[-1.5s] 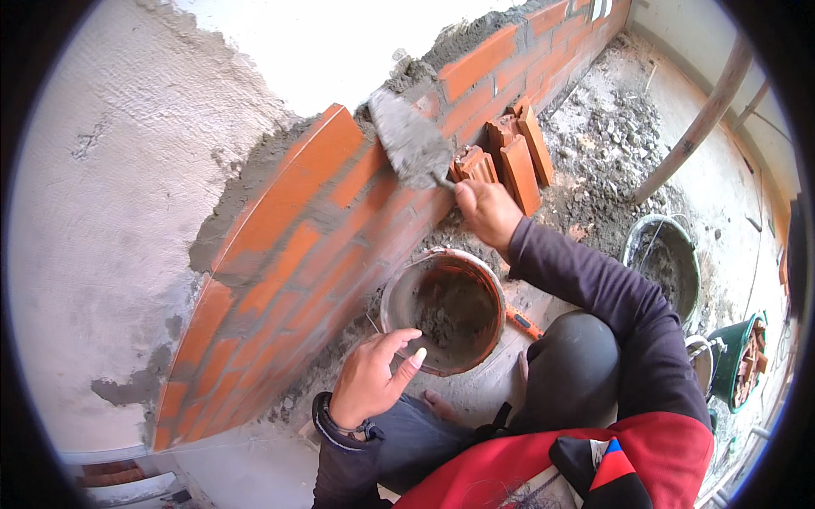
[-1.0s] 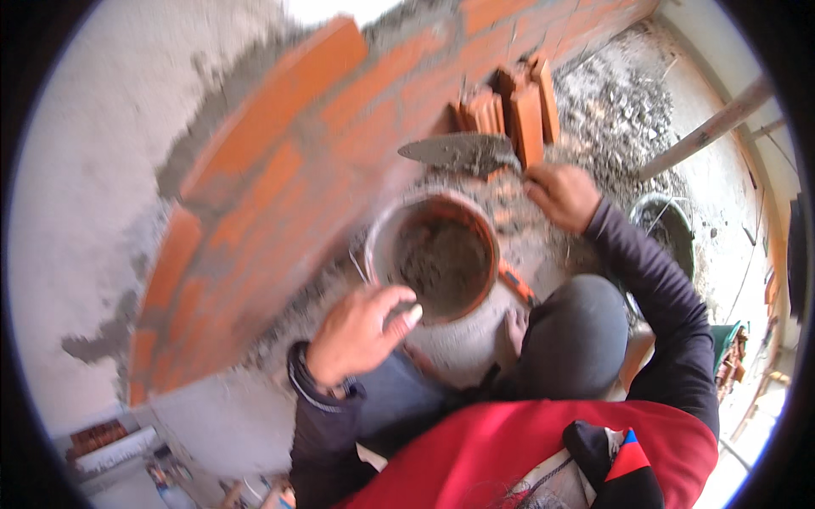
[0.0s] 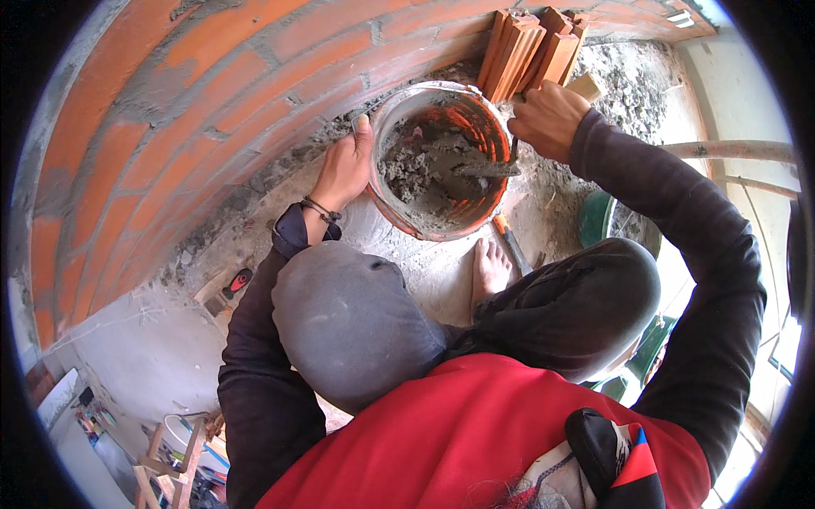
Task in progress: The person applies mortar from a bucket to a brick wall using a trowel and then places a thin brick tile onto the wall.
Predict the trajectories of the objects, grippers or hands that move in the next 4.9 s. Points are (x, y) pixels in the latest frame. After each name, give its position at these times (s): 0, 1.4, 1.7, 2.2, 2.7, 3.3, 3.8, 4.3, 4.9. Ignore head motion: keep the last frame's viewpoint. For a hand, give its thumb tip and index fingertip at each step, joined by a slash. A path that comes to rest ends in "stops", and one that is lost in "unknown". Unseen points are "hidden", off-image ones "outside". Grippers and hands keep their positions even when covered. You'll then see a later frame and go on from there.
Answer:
steel trowel with wooden handle: (481, 168) outside outside outside (580, 5) outside outside outside outside
left hand: (367, 118)/(362, 157) (249, 178)/(265, 185) (211, 212)/(230, 213) (208, 194)/(227, 195) (217, 175)/(238, 178) (358, 196)/(361, 189) (412, 193)/(396, 184) (416, 202)/(398, 185) (433, 189)/(406, 174)
right hand: (529, 127)/(537, 131) (578, 63)/(576, 37) (555, 24)/(568, 12) (552, 17)/outside (591, 88)/(602, 59) (566, 3)/outside (693, 54)/(687, 31) (697, 50)/(685, 33) (694, 40)/(676, 24)

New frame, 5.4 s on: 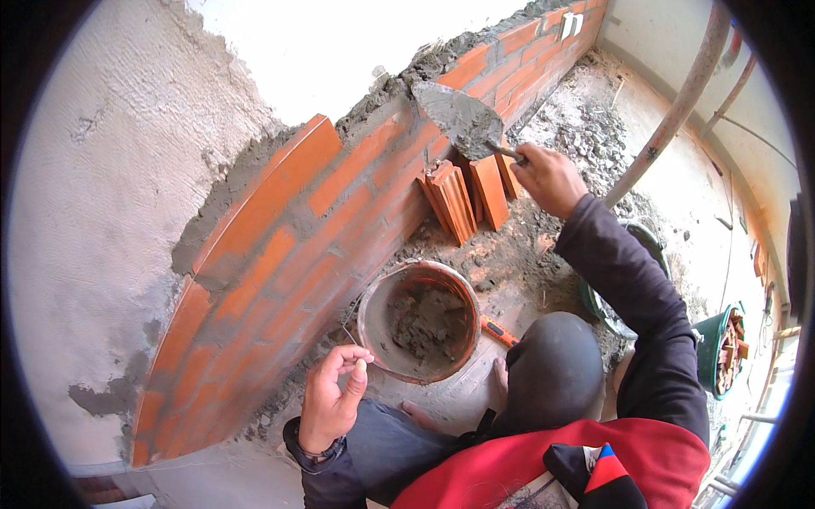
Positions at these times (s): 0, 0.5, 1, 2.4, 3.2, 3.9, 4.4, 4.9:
steel trowel with wooden handle: (463, 122) (499, 74) (478, 52) (484, 55) (527, 77) (453, 107) (460, 208) (444, 293)
right hand: (516, 168)/(519, 158) (561, 125)/(564, 113) (551, 82)/(550, 77) (550, 86)/(553, 82) (571, 134)/(576, 123) (483, 150)/(479, 172) (525, 235)/(525, 225) (453, 252)/(460, 250)

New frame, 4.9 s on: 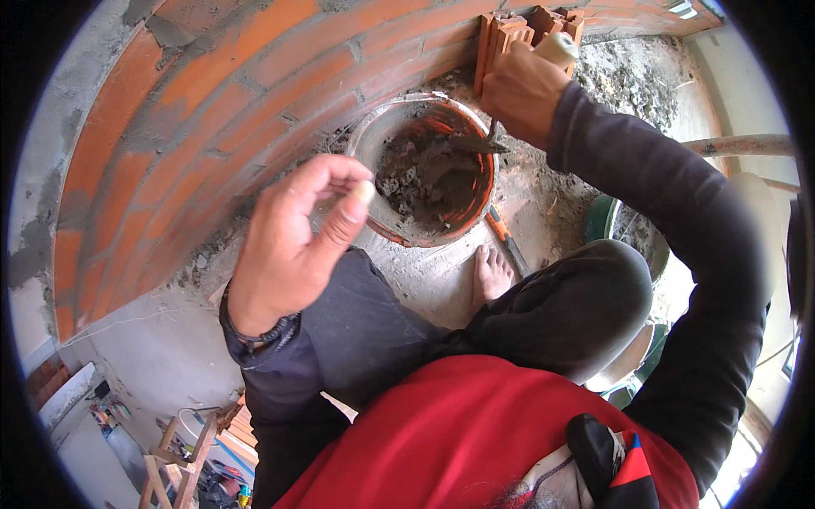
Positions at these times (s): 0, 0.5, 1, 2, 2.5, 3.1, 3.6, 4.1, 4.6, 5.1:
steel trowel with wooden handle: (471, 145) (463, 193) (469, 206) outside outside outside outside outside outside outside
left hand: (370, 193)/(359, 178) (341, 177)/(333, 171) (326, 183)/(331, 173) (373, 224)/(365, 173) (360, 196)/(363, 162) (395, 224)/(388, 171) (387, 239)/(379, 178) (384, 230)/(380, 178) (371, 211)/(362, 172) (416, 209)/(402, 165)
right hand: (503, 105)/(512, 106) (512, 141)/(514, 145) (531, 201)/(514, 187) (588, 43)/(598, 30) (594, 59)/(601, 38) (691, 5)/(695, 9) (690, 16)/(688, 8) (650, 55)/(645, 43) (569, 57)/(586, 30) (666, 46)/(658, 39)

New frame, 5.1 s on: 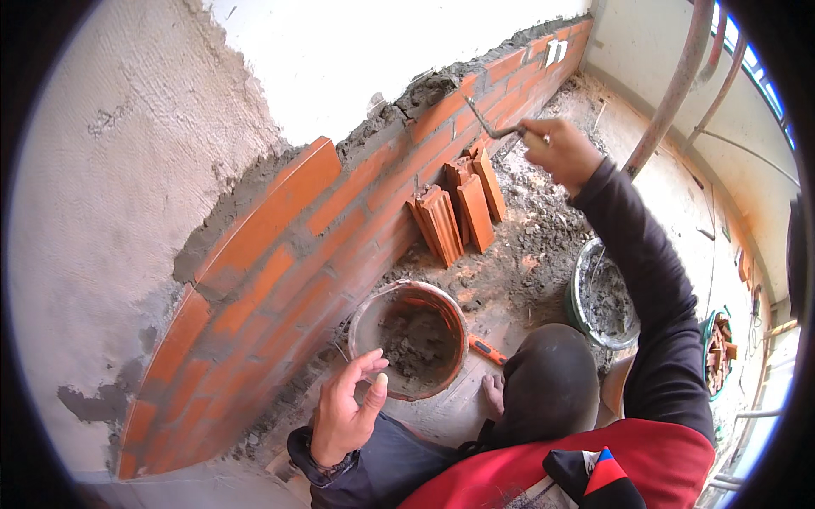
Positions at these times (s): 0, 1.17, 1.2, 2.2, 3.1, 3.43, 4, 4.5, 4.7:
steel trowel with wooden handle: (483, 120) (450, 154) (466, 136) (502, 84) (493, 86) (499, 84) (544, 123) (483, 98) (500, 82)
left hand: (389, 379)/(378, 352) (374, 392)/(363, 364) (376, 391)/(363, 363) unknown
right hand: (529, 142)/(524, 139) (513, 196)/(503, 180) (524, 187)/(515, 173) (552, 86)/(547, 77) (552, 85)/(557, 88) (547, 81)/(560, 87) (571, 151)/(564, 162) (535, 103)/(539, 98) (544, 89)/(548, 82)

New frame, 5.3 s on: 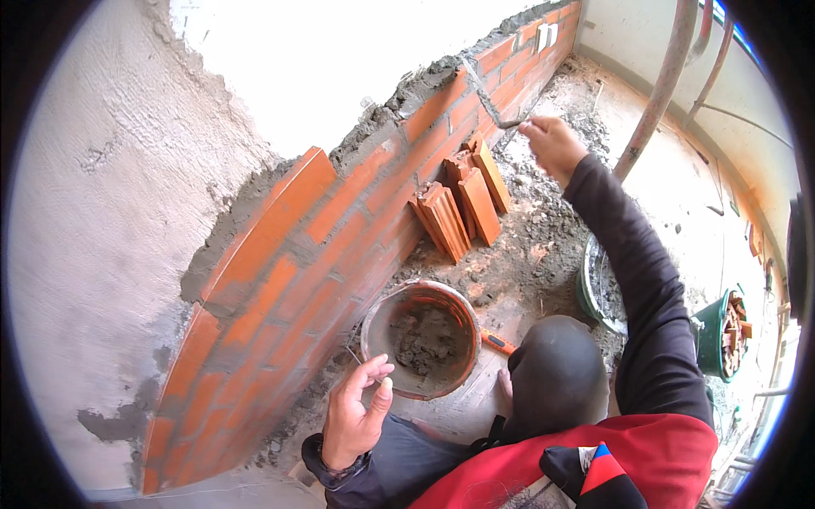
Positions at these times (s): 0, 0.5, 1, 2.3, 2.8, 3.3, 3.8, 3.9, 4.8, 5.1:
steel trowel with wooden handle: (481, 92) (416, 147) (452, 137) (430, 131) (420, 144) (443, 154) (400, 160) (404, 152) (476, 104) (462, 119)
left hand: (394, 383)/(385, 358) (381, 376)/(372, 358) (384, 372)/(374, 354) (393, 400)/(385, 367) (397, 398)/(388, 364) (387, 390)/(377, 366) (365, 377)/(356, 363) (367, 377)/(355, 363) (367, 370)/(356, 360) (368, 368)/(356, 357)
right hand: (523, 125)/(520, 134) (454, 197)/(455, 189) (502, 180)/(502, 179) (485, 115)/(524, 130) (483, 124)/(512, 137) (471, 199)/(468, 214) (434, 208)/(428, 229) (435, 200)/(433, 214) (500, 138)/(499, 145) (507, 144)/(508, 153)

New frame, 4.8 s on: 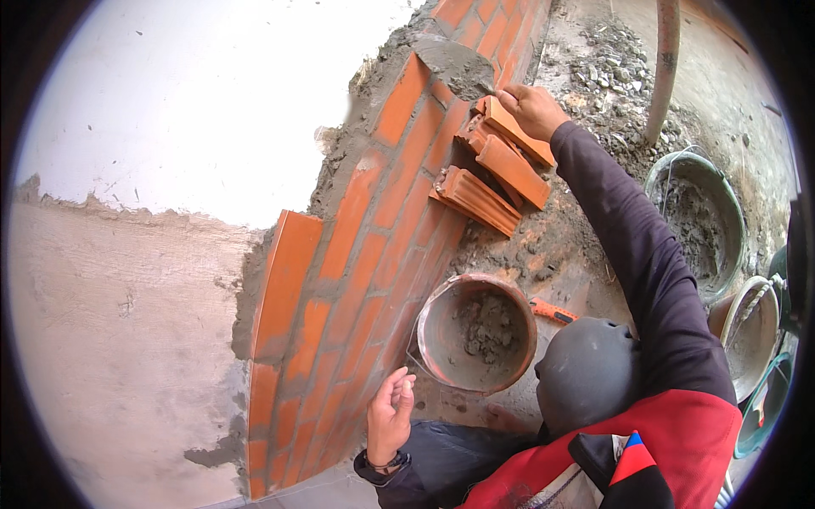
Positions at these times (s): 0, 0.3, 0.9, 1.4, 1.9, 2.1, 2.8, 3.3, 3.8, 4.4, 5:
steel trowel with wooden handle: (457, 69) (436, 99) (442, 37) (398, 139) (379, 145) (383, 126) (370, 158) (377, 131) (387, 115) (413, 79) (379, 190)
right hand: (498, 96)/(504, 102) (496, 108)/(507, 115) (474, 14)/(498, 11) (434, 94)/(471, 84) (405, 91)/(439, 81) (407, 77)/(440, 72) (392, 106)/(426, 89) (402, 77)/(432, 61) (416, 65)/(447, 49) (444, 48)/(464, 32) (428, 226)/(434, 228)

